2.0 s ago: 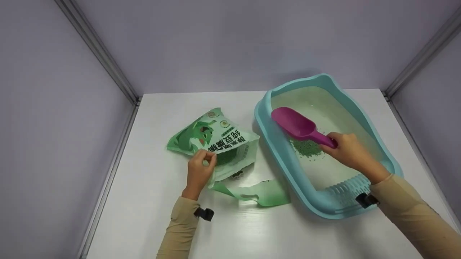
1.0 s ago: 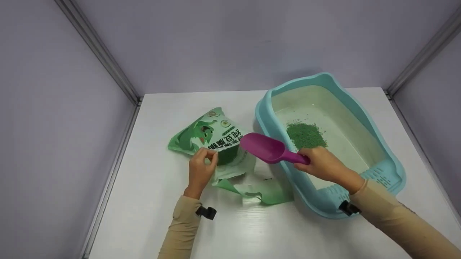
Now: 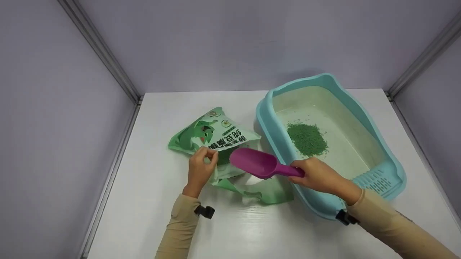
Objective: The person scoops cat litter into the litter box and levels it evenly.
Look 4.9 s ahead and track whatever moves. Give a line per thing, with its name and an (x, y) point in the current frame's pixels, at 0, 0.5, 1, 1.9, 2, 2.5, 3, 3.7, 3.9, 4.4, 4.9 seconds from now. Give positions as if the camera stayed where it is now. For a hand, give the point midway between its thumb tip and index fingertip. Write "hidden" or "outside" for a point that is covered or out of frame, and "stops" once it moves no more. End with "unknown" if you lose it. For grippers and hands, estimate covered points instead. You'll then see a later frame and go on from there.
magenta plastic scoop: (259, 164) (253, 166) (249, 168) (241, 166) (241, 166) (237, 164) (236, 164) stops
right hand: (290, 176) (281, 176) (272, 171) (258, 169) (257, 170) (253, 173) (249, 174) (247, 170) (248, 168) (246, 172) (244, 172)

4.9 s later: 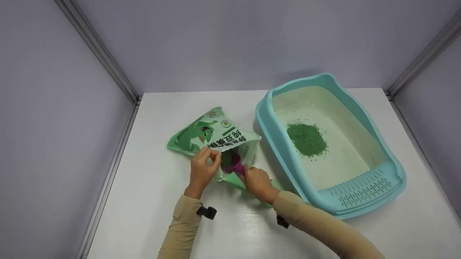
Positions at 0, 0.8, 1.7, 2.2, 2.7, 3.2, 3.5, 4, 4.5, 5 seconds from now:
magenta plastic scoop: (234, 163) (236, 162) (242, 165) (243, 167) (245, 167) (247, 167) (248, 168) (249, 169) (251, 171) (254, 173)
right hand: (244, 172) (248, 174) (256, 180) (260, 182) (262, 181) (265, 182) (267, 184) (269, 185) (271, 187) (280, 190)

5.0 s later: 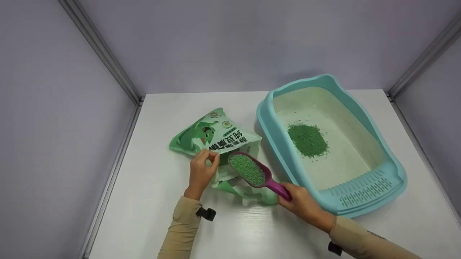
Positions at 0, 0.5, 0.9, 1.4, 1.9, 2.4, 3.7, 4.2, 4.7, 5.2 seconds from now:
magenta plastic scoop: (254, 173) (258, 171) (262, 170) (268, 165) (282, 155) (297, 144) (318, 144) (320, 146) (319, 150) (320, 152)
right hand: (280, 189) (288, 188) (292, 184) (300, 178) (314, 171) (327, 162) (344, 161) stops

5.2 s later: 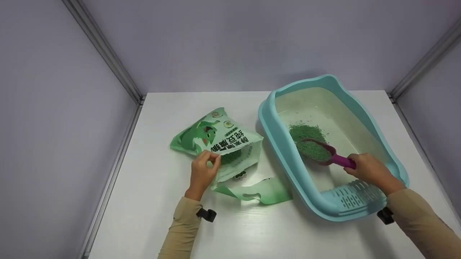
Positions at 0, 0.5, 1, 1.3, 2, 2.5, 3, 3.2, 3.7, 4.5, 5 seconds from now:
magenta plastic scoop: (322, 153) (325, 156) (331, 158) (338, 160) (351, 157) (356, 152) (353, 152) (351, 153) (341, 153) (332, 148) (328, 145)
right hand: (344, 165) (346, 166) (357, 167) (364, 167) (379, 164) (386, 161) (384, 162) (381, 163) (369, 163) (359, 161) (356, 159)

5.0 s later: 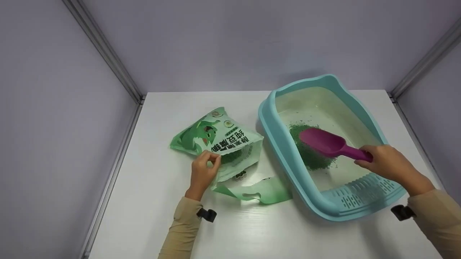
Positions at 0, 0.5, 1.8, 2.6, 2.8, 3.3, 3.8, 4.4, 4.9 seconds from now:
magenta plastic scoop: (328, 145) (321, 141) (293, 149) (273, 161) (269, 162) (261, 163) (259, 163) (255, 162) (252, 161)
right hand: (356, 159) (351, 159) (323, 164) (303, 170) (298, 171) (291, 172) (284, 171) (278, 167) (272, 165)

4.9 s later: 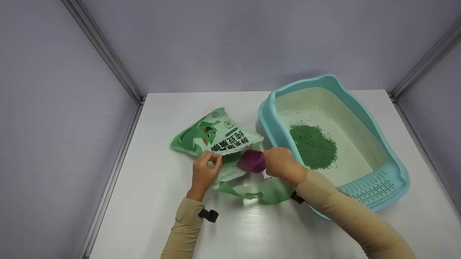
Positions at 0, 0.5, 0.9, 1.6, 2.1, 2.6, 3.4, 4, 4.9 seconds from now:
magenta plastic scoop: (252, 161) (249, 161) (247, 161) (243, 162) (242, 162) stops
right hand: (272, 166) (268, 168) (266, 168) (260, 173) (258, 173) (254, 171) (251, 172) (252, 170) (252, 175)

